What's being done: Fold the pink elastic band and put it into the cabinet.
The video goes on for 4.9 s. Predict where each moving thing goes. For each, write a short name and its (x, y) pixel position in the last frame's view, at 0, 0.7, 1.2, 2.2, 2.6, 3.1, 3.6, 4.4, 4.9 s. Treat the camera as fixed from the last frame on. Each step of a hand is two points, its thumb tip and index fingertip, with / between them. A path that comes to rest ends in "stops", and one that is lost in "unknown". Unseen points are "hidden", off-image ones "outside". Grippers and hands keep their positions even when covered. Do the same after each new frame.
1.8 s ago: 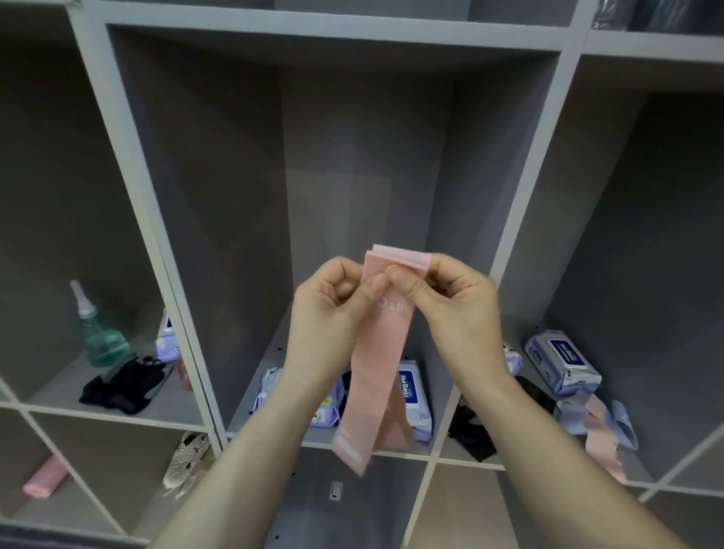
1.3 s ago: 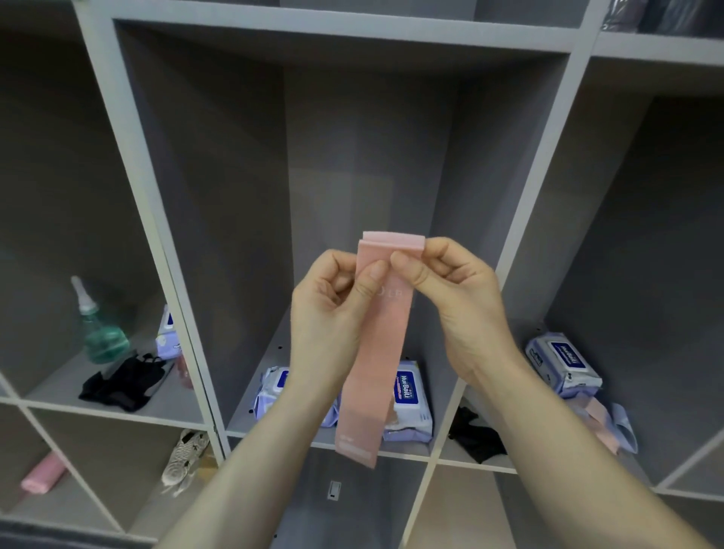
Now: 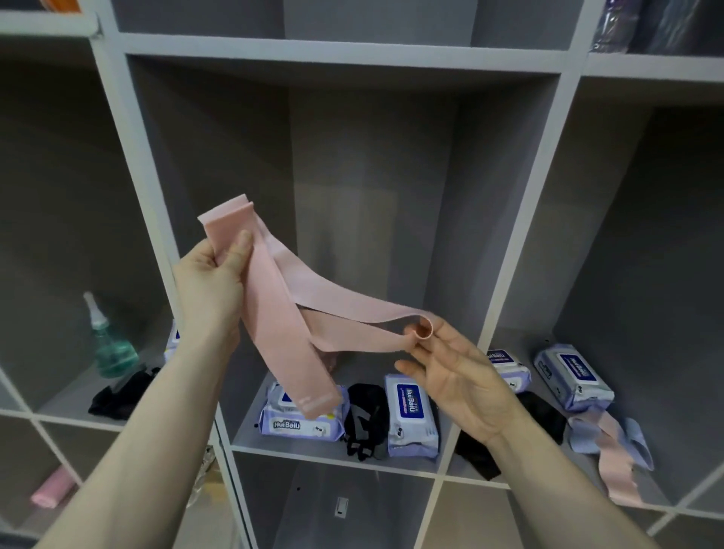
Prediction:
stacked pink elastic bands: (288, 308) (291, 308) (306, 327) (393, 400) (425, 419) (653, 459) outside outside outside
left hand: (245, 229)/(251, 232) (237, 242)/(245, 245) (276, 240)/(286, 247) (434, 313)/(443, 351) (491, 404)/(501, 379) (627, 530)/(651, 526) outside outside outside/(719, 474)
right hand: (429, 343)/(408, 325) (436, 344)/(423, 322) (401, 354)/(395, 351) (398, 284)/(380, 280) (430, 333)/(429, 336) outside/(715, 363) outside outside outside

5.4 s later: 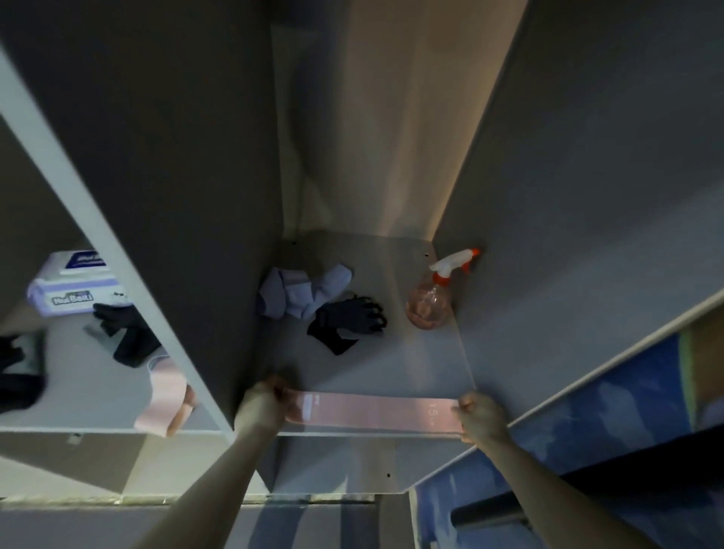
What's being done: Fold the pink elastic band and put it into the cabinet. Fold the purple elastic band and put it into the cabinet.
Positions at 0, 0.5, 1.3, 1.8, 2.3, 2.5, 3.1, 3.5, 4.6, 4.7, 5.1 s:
stacked pink elastic bands: (373, 412) outside stops
pink elastic band: (167, 398) (167, 398) (167, 398) (90, 287) outside (12, 196) outside outside outside outside outside
purple elastic band: (185, 351) (185, 351) (185, 351) (130, 350) (20, 292) (16, 297) outside outside outside outside outside
left hand: (288, 397)/(289, 396) (268, 402)/(267, 393) outside outside (14, 240)/(10, 244) outside outside outside outside outside outside
right hand: (453, 413)/(458, 415) (390, 405)/(387, 381) (147, 480)/(158, 426) (121, 244)/(106, 243) outside (44, 143)/(27, 120) outside outside (21, 191)/(30, 206) (32, 177)/(15, 186) (152, 196)/(114, 190)

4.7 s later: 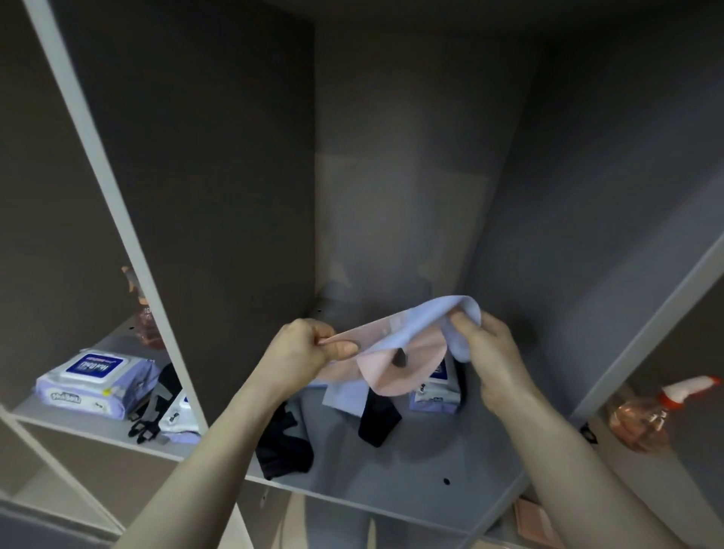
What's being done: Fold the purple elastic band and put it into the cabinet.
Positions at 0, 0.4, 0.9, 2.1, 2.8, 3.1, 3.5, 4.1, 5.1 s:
pink elastic band: (385, 362) (335, 358) (306, 365) (313, 401) (343, 401) (352, 405) (377, 384) (372, 343) (394, 290)
purple elastic band: (413, 328) (451, 344) (457, 375) (395, 454) stops
left hand: (358, 349)/(329, 360) (293, 327)/(288, 361) (252, 313)/(267, 318) (332, 336)/(341, 354) (319, 302)/(328, 343) (319, 302)/(327, 344) (339, 355)/(338, 364) (371, 312)/(369, 309) (362, 363)/(359, 363)
right hand: (448, 310)/(434, 314) (507, 324)/(499, 322) (497, 362)/(481, 354) (404, 455)/(422, 402) (349, 386)/(365, 343) (379, 363)/(380, 355) (418, 315)/(389, 324) (381, 311)/(363, 309) (436, 226)/(434, 233)

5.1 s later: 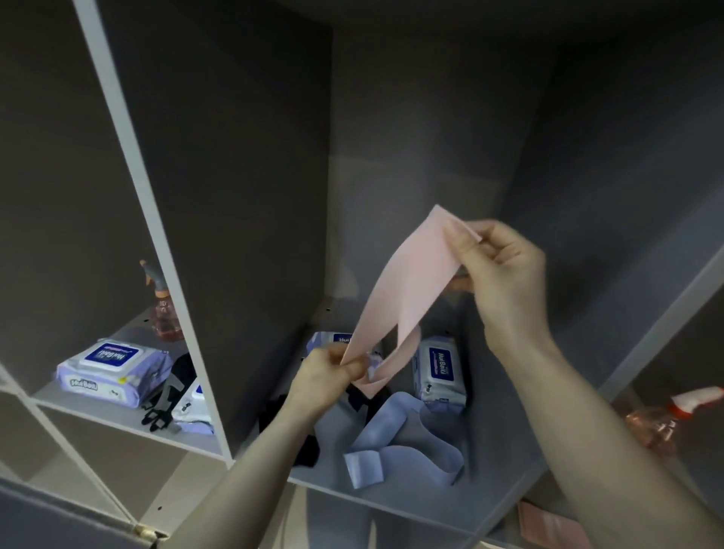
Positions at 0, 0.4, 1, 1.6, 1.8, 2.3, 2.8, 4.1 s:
pink elastic band: (405, 289) (411, 312) (423, 309) (407, 309) (408, 304) (393, 369) (406, 340) (574, 533)
left hand: (371, 359)/(368, 360) (342, 339)/(354, 343) (333, 344)/(334, 336) (310, 334)/(328, 330) (316, 369)/(324, 360) (395, 320)/(402, 303) (405, 339)/(414, 338) (452, 527)/(437, 531)
right hand: (449, 226)/(447, 232) (491, 260)/(490, 268) (510, 266)/(506, 269) (510, 268)/(506, 271) (497, 244)/(496, 247) (387, 301)/(388, 304) (393, 307)/(402, 328) outside

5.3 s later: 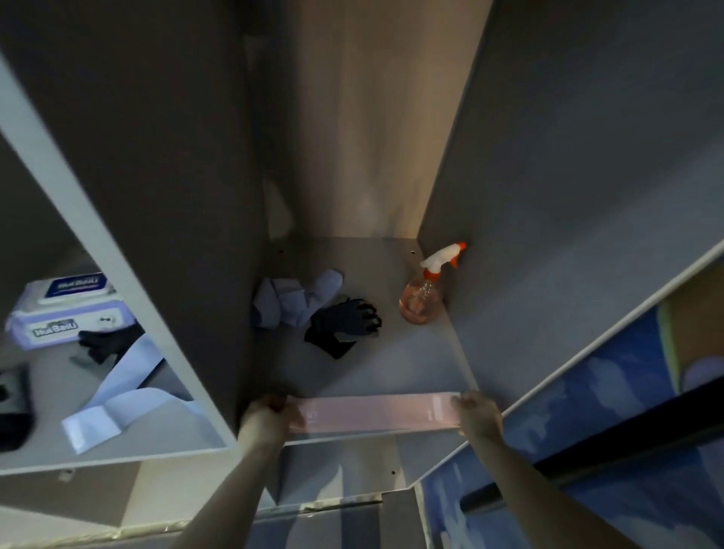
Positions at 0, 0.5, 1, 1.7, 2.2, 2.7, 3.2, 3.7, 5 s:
purple elastic band: (127, 398) (127, 398) (127, 398) (127, 398) (127, 398) (82, 367) outside outside outside
right hand: (454, 404)/(453, 412) (458, 404)/(465, 407) (453, 398)/(459, 391) (80, 468)/(58, 441) (81, 418)/(74, 393) (78, 375)/(81, 384) outside outside (79, 408)/(40, 423)

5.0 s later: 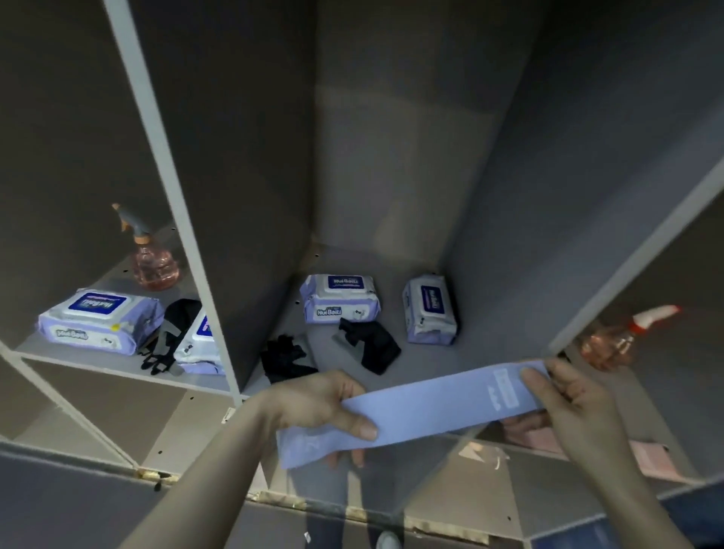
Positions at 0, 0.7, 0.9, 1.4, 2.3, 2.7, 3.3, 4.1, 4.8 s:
purple elastic band: (413, 410) (704, 452) (692, 432) (628, 394) (652, 397) stops
tangled purple elastic bands: (532, 324) (532, 324) (532, 324) (532, 324) (532, 324) (527, 321) (599, 276) outside outside
left hand: (378, 435)/(379, 437) (568, 425)/(582, 418) (552, 392)/(549, 388) (506, 378)/(498, 381) (493, 375)/(482, 369) (507, 345)/(496, 335) (574, 278)/(556, 269) (693, 341)/(680, 306) (671, 291)/(679, 300)
right hand: (526, 372)/(516, 376) outside outside (653, 415)/(661, 421) (644, 425)/(650, 413) (633, 401)/(636, 383) (628, 378)/(630, 359) (693, 346)/(690, 347) (712, 342)/(713, 343)

